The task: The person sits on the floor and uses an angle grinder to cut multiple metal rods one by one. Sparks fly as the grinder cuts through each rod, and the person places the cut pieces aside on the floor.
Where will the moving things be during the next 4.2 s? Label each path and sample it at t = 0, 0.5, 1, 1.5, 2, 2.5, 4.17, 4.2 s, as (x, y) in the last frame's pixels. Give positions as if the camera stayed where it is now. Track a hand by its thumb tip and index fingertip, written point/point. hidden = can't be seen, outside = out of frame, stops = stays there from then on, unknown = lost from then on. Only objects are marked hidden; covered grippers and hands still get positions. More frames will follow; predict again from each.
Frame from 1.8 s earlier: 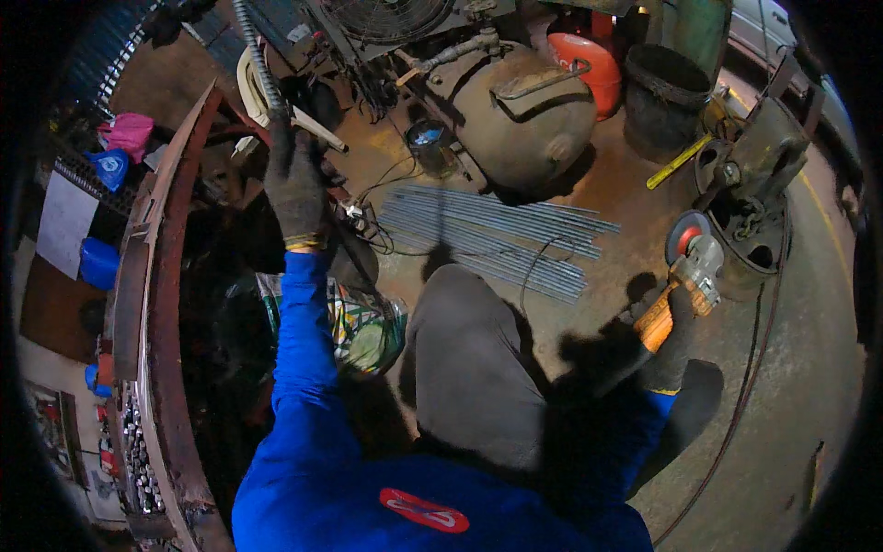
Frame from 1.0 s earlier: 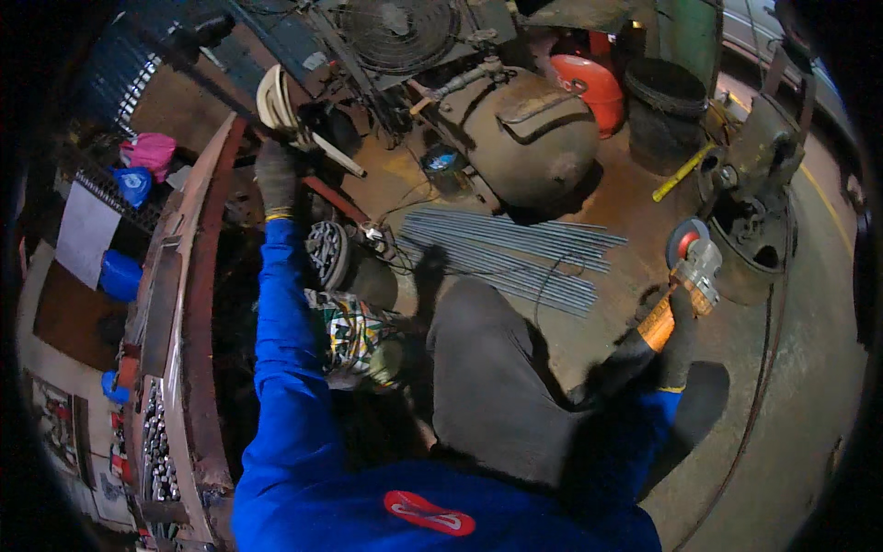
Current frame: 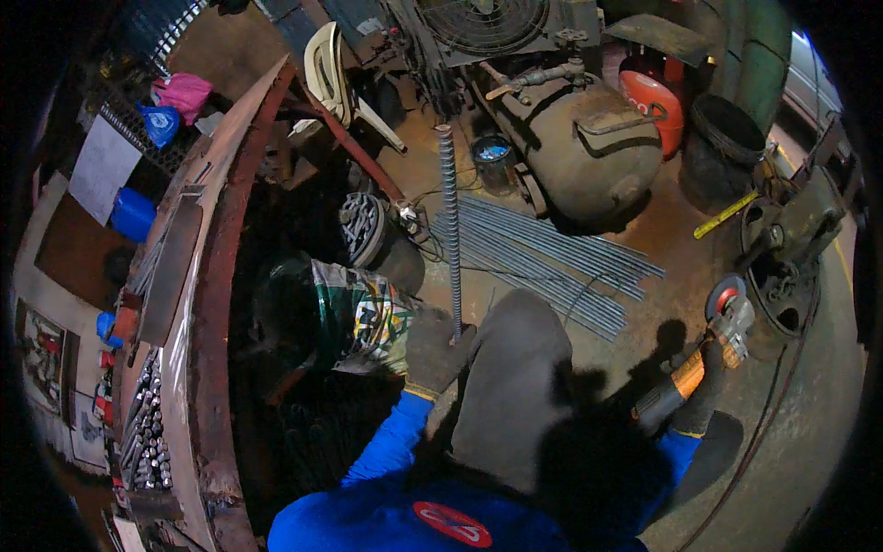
orange angle grinder: (706, 351) (699, 338) (683, 319) (661, 330) (665, 335) (673, 337) (653, 334) (653, 334)
ribbed steel rod: (453, 248) (508, 200) (516, 287) (551, 279) (576, 260) (593, 268) (598, 310) (598, 311)
left hand: (470, 326)/(455, 319) (522, 197)/(516, 200) (516, 291)/(512, 295) (596, 250)/(582, 251) (599, 255)/(582, 250) (615, 264)/(603, 254) (622, 308)/(615, 296) (621, 309)/(615, 296)
right hand: (712, 346)/(703, 338) (699, 333)/(690, 324) (676, 322)/(670, 309) (659, 321)/(648, 317) (662, 322)/(650, 318) (671, 333)/(652, 334) (655, 319)/(647, 314) (655, 319)/(648, 314)

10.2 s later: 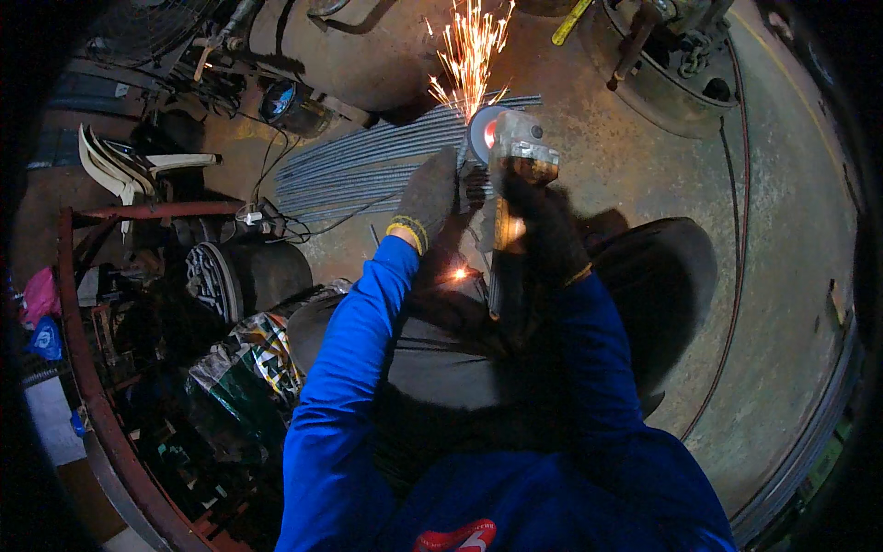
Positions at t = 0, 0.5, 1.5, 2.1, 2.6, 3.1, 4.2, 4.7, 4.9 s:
orange angle grinder: (516, 196) (517, 195) (527, 189) (553, 215) (541, 205) (536, 201) (534, 195) (523, 200) (537, 193)
ribbed steel rod: (446, 190) (445, 188) (264, 142) (375, 156) (392, 147) (391, 150) (395, 154) (378, 158) (378, 147)
left hand: (452, 165)/(449, 153) (449, 168)/(449, 155) (267, 146)/(233, 91) (384, 141)/(390, 121) (418, 128)/(420, 113) (410, 129)/(414, 118) (401, 141)/(416, 117) (399, 135)/(412, 118) (387, 147)/(399, 107)
right hand: (509, 180)/(499, 176) (514, 177)/(502, 172) (512, 173)/(502, 174) (547, 207)/(520, 199) (530, 211)/(506, 187) (534, 203)/(498, 192) (517, 204)/(495, 195) (510, 225)/(502, 201) (512, 210)/(508, 177)

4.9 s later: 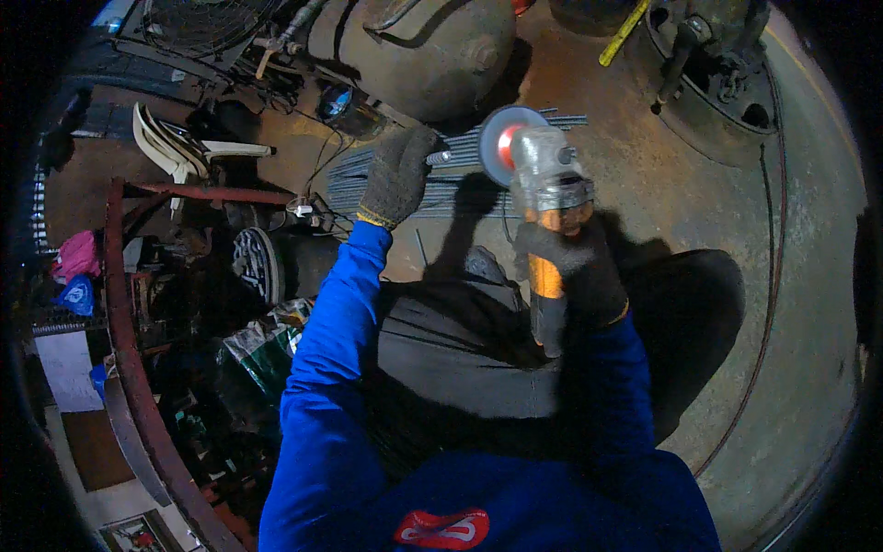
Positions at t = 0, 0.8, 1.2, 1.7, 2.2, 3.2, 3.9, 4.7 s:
orange angle grinder: (549, 228) (531, 234) (570, 210) (597, 204) (593, 213) (595, 225) stops
ribbed steel rod: (418, 166) (417, 167) (268, 163) (331, 170) (363, 192) (441, 328) (396, 254) (396, 254)
left hand: (425, 168)/(437, 132) (425, 156)/(434, 130) (188, 121)/(159, 125) (293, 157)/(293, 145) (359, 260)/(354, 250) (435, 371)/(428, 371) (454, 231)/(451, 223) (455, 206)/(457, 197)
right hand: (522, 241)/(525, 210) (530, 232)/(526, 210) (577, 215)/(563, 206) (600, 201)/(586, 188) (590, 203)/(578, 193) (586, 215)/(579, 207) (592, 219)/(595, 203) (584, 217)/(584, 202)

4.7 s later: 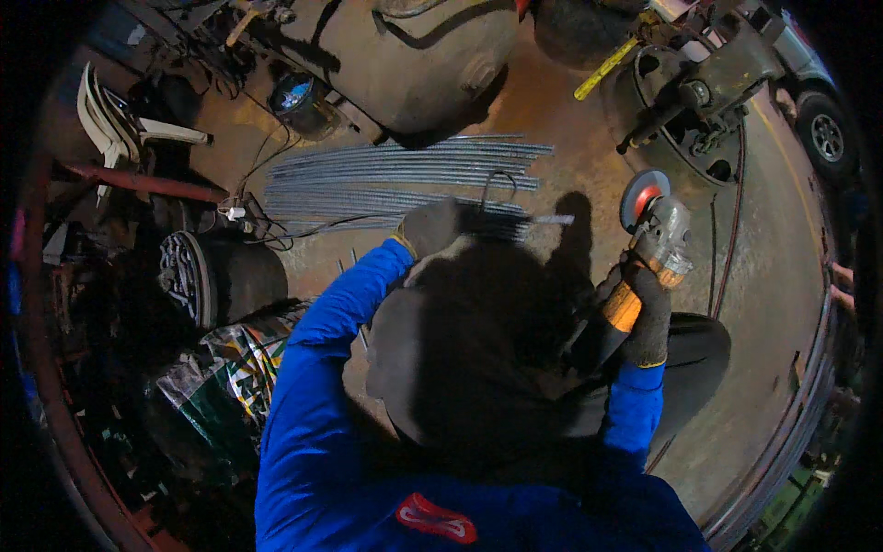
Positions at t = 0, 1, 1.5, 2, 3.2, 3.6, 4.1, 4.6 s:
orange angle grinder: (642, 279) (633, 261) (634, 264) (628, 251) (615, 271) (608, 267) (619, 271) (610, 267)
ribbed steel rod: (476, 219) (408, 245) (330, 278) (323, 169) (481, 234) (511, 231) (523, 236) (531, 240)
left hand: (461, 225)/(461, 215) (372, 278)/(366, 273) (345, 263)/(335, 263) (328, 189)/(321, 171) (505, 230)/(472, 217) (536, 225)/(513, 221) (553, 240)/(517, 231) (556, 243)/(524, 238)
right hand: (640, 272)/(630, 254) (636, 258)/(627, 234) (632, 258)/(624, 236) (624, 248)/(618, 229) (611, 269)/(598, 256) (605, 263)/(597, 242) (617, 254)/(604, 240) (607, 254)/(596, 241)

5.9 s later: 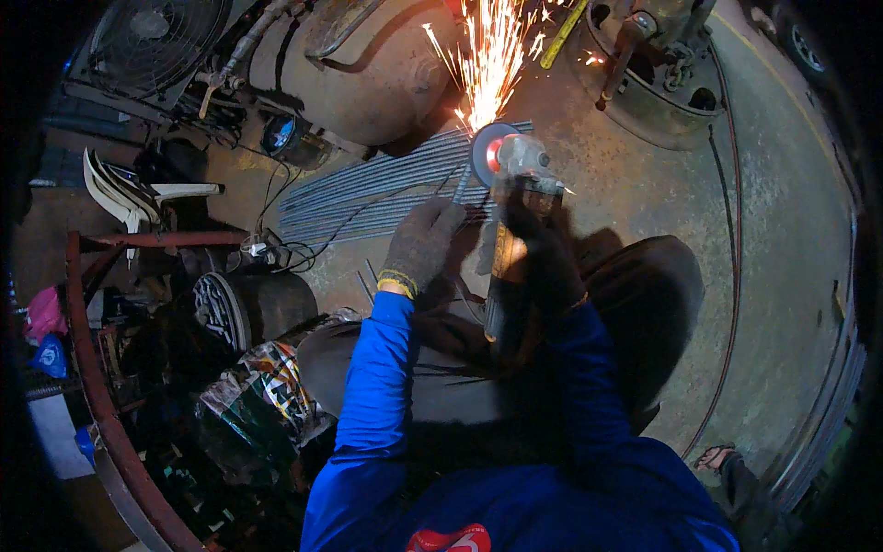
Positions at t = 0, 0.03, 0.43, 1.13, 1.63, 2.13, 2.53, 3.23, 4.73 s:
ribbed steel rod: (447, 221) (443, 221) (439, 222) (436, 220) (440, 218) (439, 219) (442, 217) (440, 215) (392, 195)
left hand: (453, 217)/(446, 211) (456, 219)/(448, 210) (450, 214)/(439, 205) (443, 211)/(441, 208) (443, 213)/(436, 197) (444, 207)/(445, 207) (448, 206)/(444, 207) (445, 203)/(445, 198) (394, 187)/(391, 177)

